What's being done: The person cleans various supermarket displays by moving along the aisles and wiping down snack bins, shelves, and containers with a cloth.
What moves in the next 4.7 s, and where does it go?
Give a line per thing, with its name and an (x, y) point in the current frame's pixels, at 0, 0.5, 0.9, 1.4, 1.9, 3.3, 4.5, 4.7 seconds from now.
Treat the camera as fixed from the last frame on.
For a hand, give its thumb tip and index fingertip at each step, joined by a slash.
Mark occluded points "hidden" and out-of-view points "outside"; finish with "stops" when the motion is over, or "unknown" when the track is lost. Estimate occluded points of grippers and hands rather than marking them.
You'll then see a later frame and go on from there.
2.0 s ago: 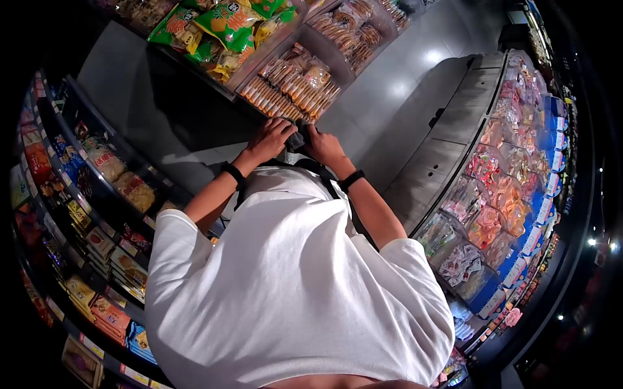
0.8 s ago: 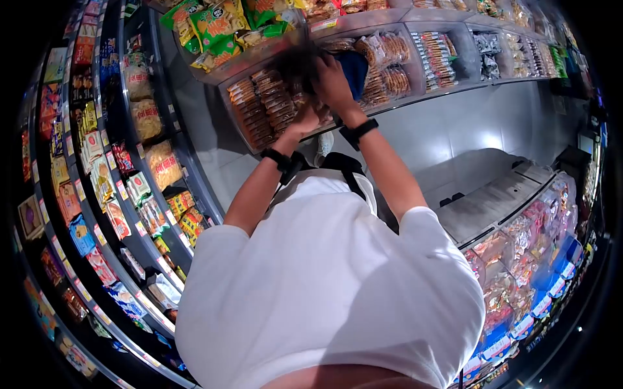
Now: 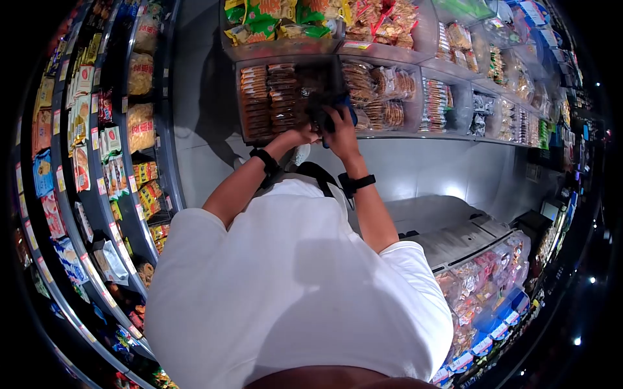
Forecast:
gray and blue cleaning cloth: (328, 110) (249, 116) (230, 93) (246, 113) (245, 88) (201, 36) outside outside
left hand: (318, 139)/(322, 131) (241, 131)/(248, 115) (223, 100)/(228, 84) (245, 116)/(247, 109) (243, 92)/(239, 91) (198, 27)/(204, 28) outside outside
right hand: (325, 129)/(325, 106) (347, 130)/(353, 128) (349, 115)/(353, 100) (305, 125)/(319, 106) (236, 112)/(255, 86) (192, 58)/(206, 36) outside outside

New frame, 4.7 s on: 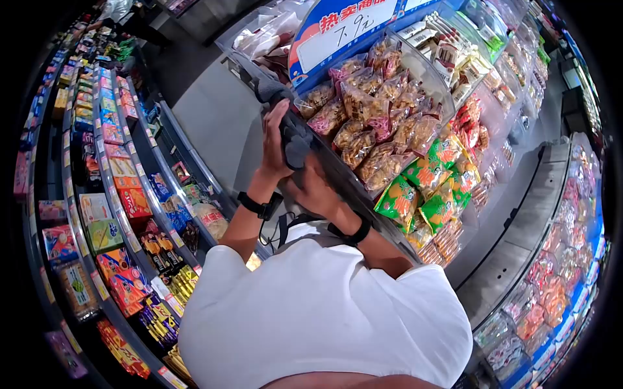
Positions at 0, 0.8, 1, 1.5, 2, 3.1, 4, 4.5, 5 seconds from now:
gray and blue cleaning cloth: (290, 128) (290, 139) (319, 174) (297, 143) (313, 180) (284, 127) (253, 93) (247, 82) (249, 83)
left hand: (303, 136)/(288, 108) (295, 170)/(294, 131) (311, 201)/(326, 172) (279, 160)/(290, 134) (286, 172)/(320, 169) (269, 133)/(280, 111) (238, 97)/(246, 81) (245, 89)/(251, 79) (238, 90)/(243, 85)
right hand: (290, 181)/(300, 145) (310, 179)/(315, 165) (318, 186)/(341, 177) (289, 156)/(286, 144) (315, 189)/(340, 182) (273, 147)/(279, 134) (252, 108)/(253, 98) (237, 90)/(238, 84) (233, 88)/(243, 78)

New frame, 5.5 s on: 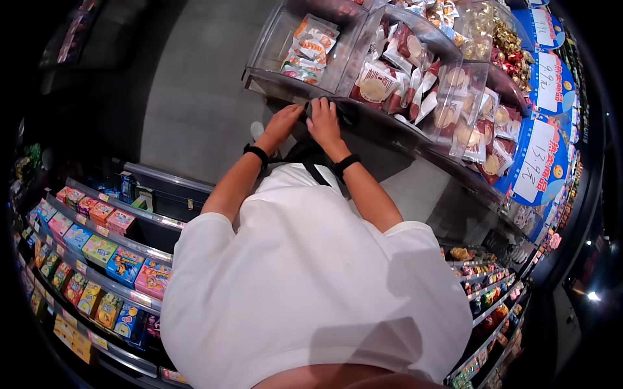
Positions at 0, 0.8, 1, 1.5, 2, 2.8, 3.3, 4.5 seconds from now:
gray and blue cleaning cloth: (326, 113) (277, 84) (287, 92) (248, 30) (247, 48) outside outside outside
left hand: (298, 118)/(304, 108) (268, 97)/(259, 84) (273, 110)/(273, 101) (230, 34)/(239, 15) (228, 52)/(252, 39) outside outside outside
right hand: (311, 121)/(315, 105) (293, 101)/(297, 83) (297, 93)/(300, 78) (246, 37)/(269, 38) (240, 59)/(259, 58) outside/(291, 3) outside (356, 0)/(369, 18)

